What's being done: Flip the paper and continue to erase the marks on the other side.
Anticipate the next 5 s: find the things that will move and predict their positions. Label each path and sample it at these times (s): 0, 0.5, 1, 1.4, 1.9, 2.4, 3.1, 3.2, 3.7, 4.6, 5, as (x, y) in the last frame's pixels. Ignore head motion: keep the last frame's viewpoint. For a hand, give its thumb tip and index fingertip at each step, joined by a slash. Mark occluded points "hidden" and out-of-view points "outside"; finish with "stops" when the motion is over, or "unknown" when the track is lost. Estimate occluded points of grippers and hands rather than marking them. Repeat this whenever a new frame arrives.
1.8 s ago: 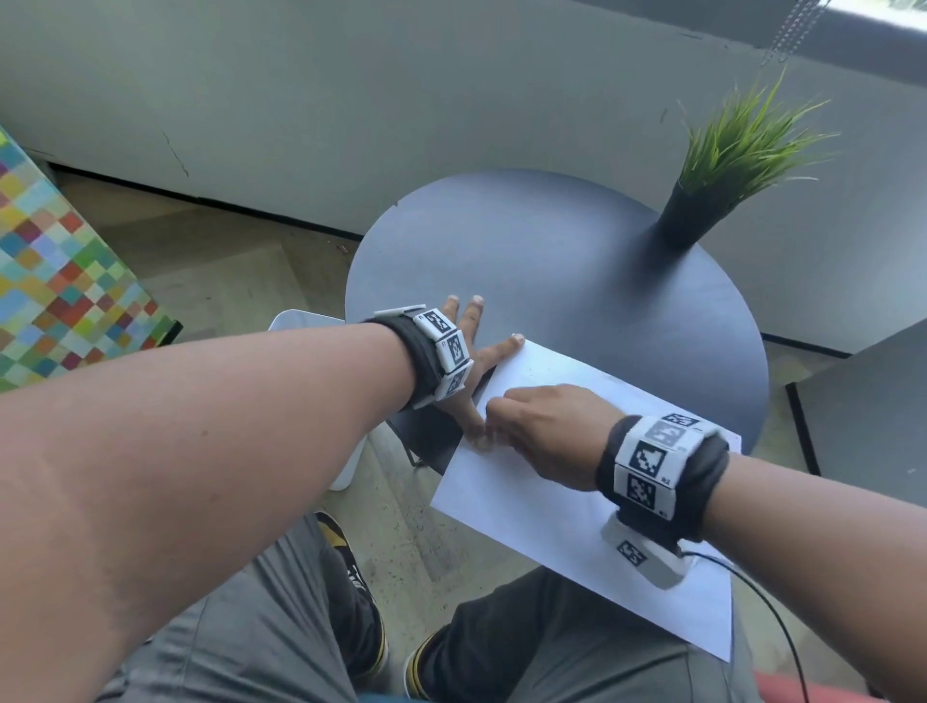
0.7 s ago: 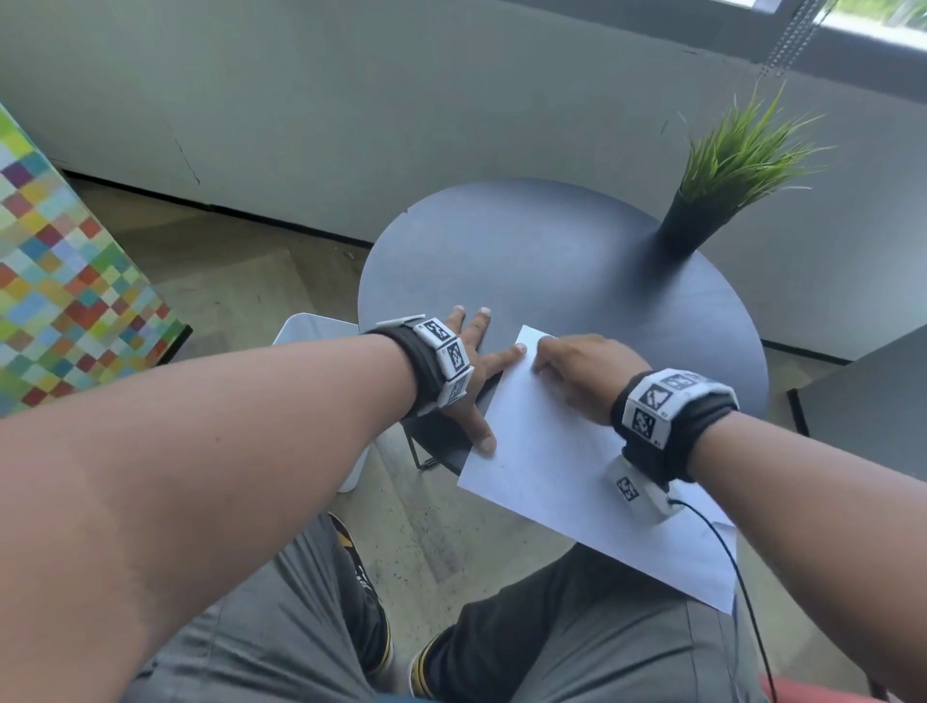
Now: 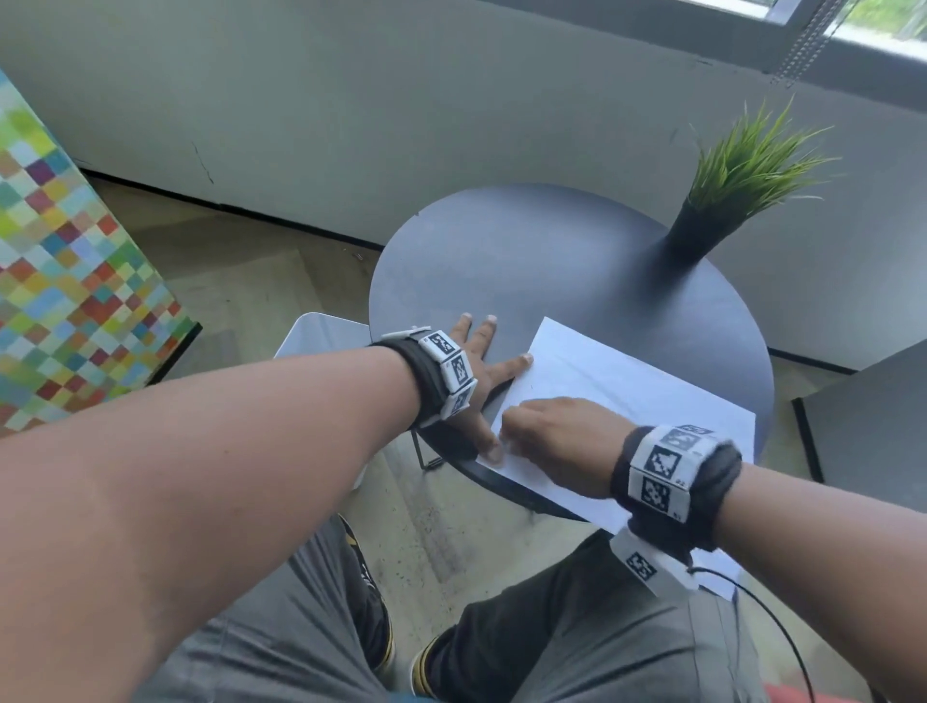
white sheet of paper: (616, 435) (608, 466) (617, 436) (616, 445) (618, 461) (588, 472) (586, 456) (586, 454) (591, 432) (564, 409) (558, 392)
left hand: (504, 460)/(531, 349) (499, 462)/(529, 347) (498, 467)/(528, 347) (497, 466)/(531, 347) (496, 469)/(527, 352) (530, 479)/(528, 363) (531, 473)/(532, 359) (529, 474)/(538, 362) (529, 467)/(537, 358) (550, 457)/(522, 353) (543, 466)/(522, 350)
right hand: (523, 443)/(515, 442) (563, 410)/(553, 407) (538, 429)/(530, 431) (547, 426)/(537, 428) (602, 401)/(598, 402) (558, 426)/(546, 421) (590, 403)/(574, 397) (593, 395)/(584, 391) (571, 452)/(549, 446) (580, 404)/(581, 403) (557, 424)/(554, 422)

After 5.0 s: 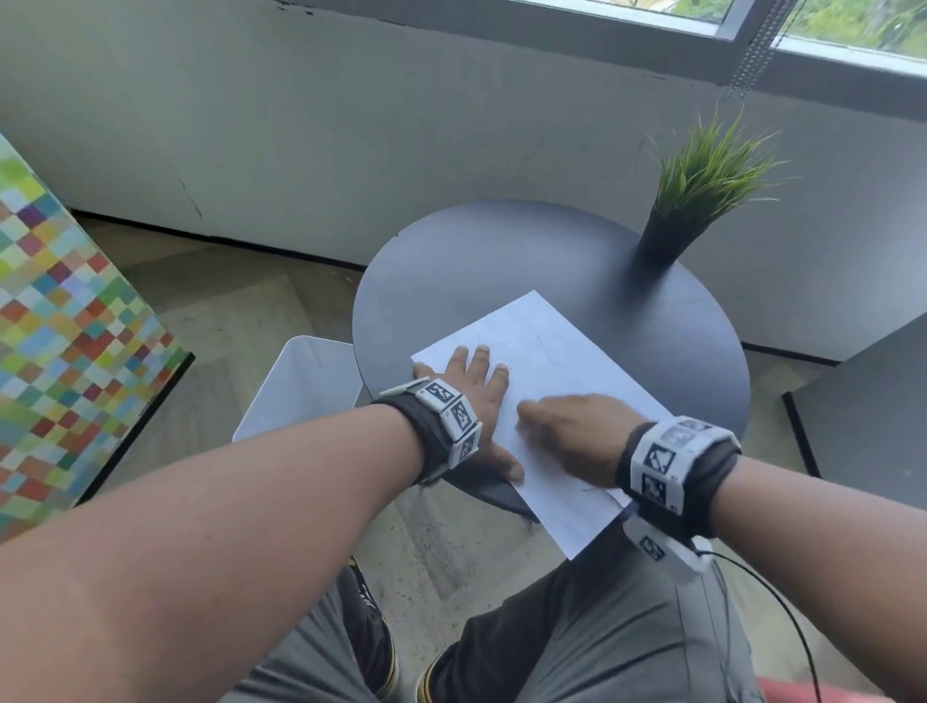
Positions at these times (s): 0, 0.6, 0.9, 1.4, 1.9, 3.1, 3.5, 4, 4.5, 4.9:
white sheet of paper: (539, 399) (538, 417) (535, 430) (481, 438) (487, 437) (513, 400) (517, 402) (521, 397) stops
small white eraser: hidden hidden (590, 394) (568, 392) (566, 404) hidden hidden hidden hidden hidden
left hand: (528, 471)/(503, 360) (515, 472)/(505, 362) (473, 474)/(499, 363) (527, 442)/(540, 360) (531, 468)/(558, 355) (520, 481)/(545, 362) (523, 480)/(545, 361) (523, 488)/(542, 365) (522, 491)/(542, 367) (540, 496)/(544, 366)
right hand: (539, 429)/(536, 428) (565, 419)/(568, 416) (594, 399)/(604, 400) (576, 396)/(571, 391) (575, 409)/(582, 406) (556, 468)/(540, 456) (562, 487)/(553, 472) (571, 446)/(570, 441) (565, 503)/(547, 488) (583, 494)/(571, 490)

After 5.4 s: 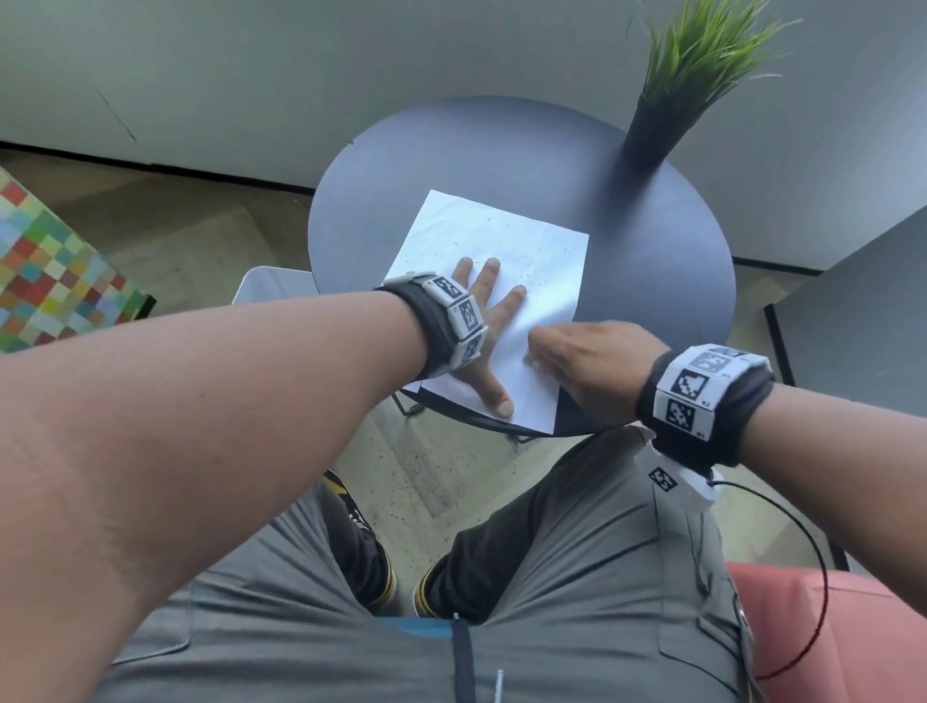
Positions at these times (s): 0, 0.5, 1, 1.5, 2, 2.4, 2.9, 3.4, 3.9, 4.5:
white sheet of paper: (490, 304) (483, 311) (484, 317) (483, 322) (484, 322) (481, 321) (473, 337) stops
small white eraser: hidden (564, 329) (573, 308) (581, 289) (571, 290) (563, 291) (554, 292) (540, 287) (526, 281) (513, 291)
left hand: (519, 416)/(521, 282) (528, 382)/(512, 296) (528, 387)/(558, 277) (534, 389)/(571, 278) (536, 395)/(571, 277) (534, 394)/(555, 279) (509, 387)/(523, 278) (512, 391)/(519, 274) (480, 380)/(492, 270) (479, 388)/(481, 265)
right hand: (540, 363)/(541, 362) (573, 338)/(571, 335) (569, 311)/(577, 314) (582, 301)/(588, 297) (557, 389)/(554, 378) (563, 324)/(558, 315) (559, 303)/(570, 296) (514, 345)/(503, 331) (535, 280)/(546, 279) (521, 304)/(527, 301)

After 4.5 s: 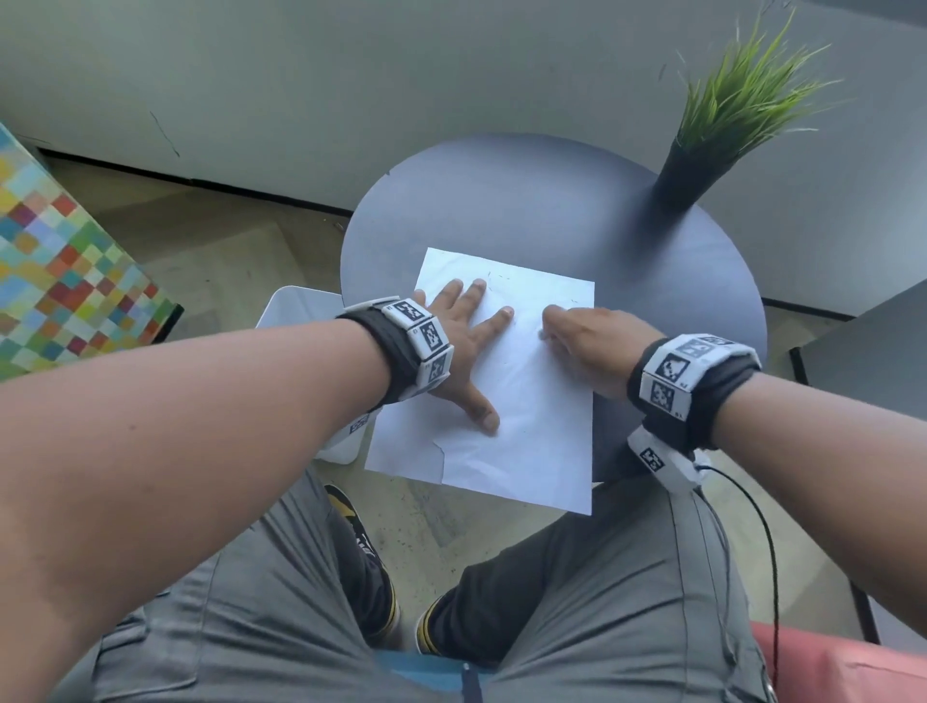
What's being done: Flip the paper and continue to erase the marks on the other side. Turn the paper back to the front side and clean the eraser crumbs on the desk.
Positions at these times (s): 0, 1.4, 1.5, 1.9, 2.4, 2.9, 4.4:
white sheet of paper: (492, 377) (496, 380) (496, 380) (478, 380) (469, 384) (545, 185) (524, 181)
small white eraser: (543, 335) (537, 332) (537, 332) (598, 343) (587, 219) stops
left hand: (501, 427)/(509, 302) (501, 437)/(511, 304) (500, 437)/(511, 306) (494, 413)/(491, 321) (392, 354)/(382, 356) (415, 178)/(409, 172) (516, 272)/(514, 222)
right hand: (548, 344)/(554, 341) (522, 393)/(518, 385) (548, 341)/(550, 338) (608, 346)/(604, 346) (557, 420)/(559, 417) (676, 203)/(673, 225) (592, 287)/(592, 283)

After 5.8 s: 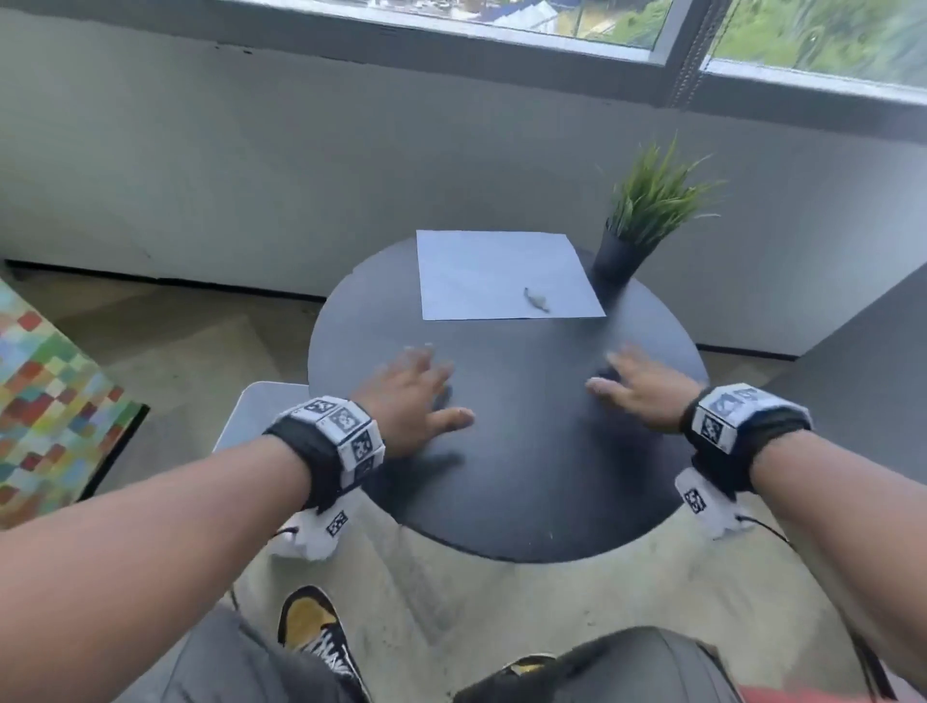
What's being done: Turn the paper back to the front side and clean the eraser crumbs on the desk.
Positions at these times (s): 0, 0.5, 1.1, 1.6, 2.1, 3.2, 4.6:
white plastic waste bin: (264, 413) (264, 413) (264, 413) (264, 413) (253, 505) (213, 560) (231, 528)
left hand: (475, 420)/(458, 373) (499, 480)/(489, 446) (434, 539)/(452, 458) (260, 428)/(218, 412) (267, 507)/(261, 512) (220, 512)/(228, 524) (224, 499)/(236, 507)
right hand: (581, 384)/(600, 358) (536, 461)/(562, 404) (476, 514)/(506, 449) (477, 503)/(519, 439) (371, 555)/(425, 465) (322, 520)/(391, 463) (508, 457)/(540, 414)

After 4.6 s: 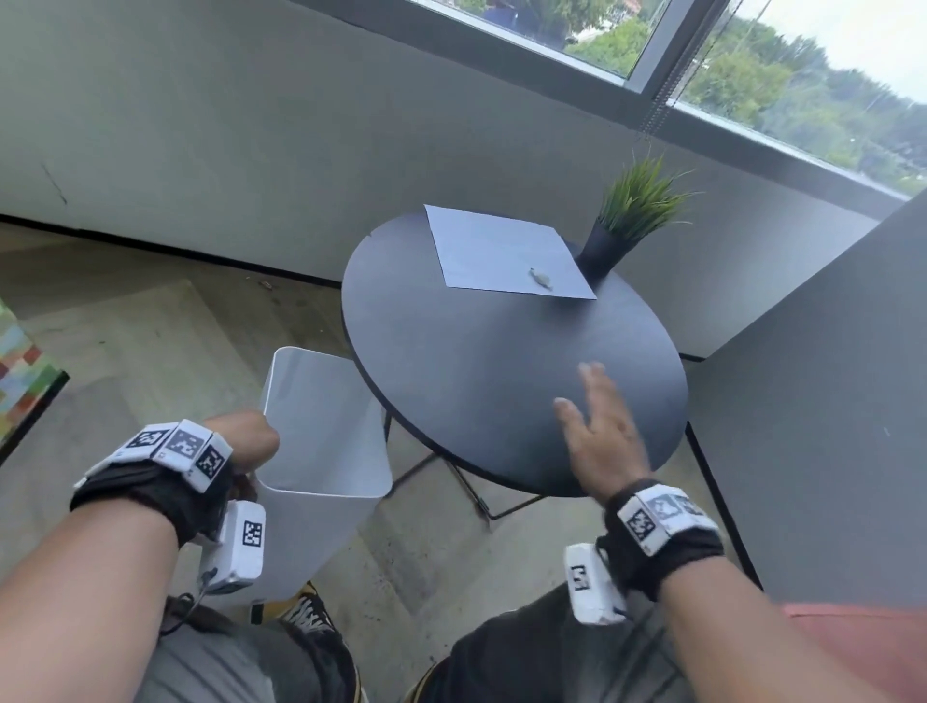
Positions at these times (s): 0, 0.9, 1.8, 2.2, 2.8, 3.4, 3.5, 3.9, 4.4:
white plastic waste bin: (322, 457) (326, 445) (333, 429) (340, 439) (326, 442) (327, 448) (329, 448) (335, 453) (336, 437)
left hand: (254, 450)/(259, 462) (256, 447)/(254, 461) (267, 441)/(270, 452) (269, 436)/(265, 446) (266, 432)/(261, 444) (271, 436)/(266, 447) (273, 436)/(268, 445) (266, 445)/(258, 452) (259, 440)/(257, 442)
right hand: (555, 403)/(575, 369) (438, 414)/(433, 360) (382, 444)/(365, 380) (487, 382)/(520, 365) (534, 435)/(553, 407) (351, 410)/(375, 360) (340, 399)/(354, 344) (373, 371)/(390, 339) (577, 411)/(568, 409)

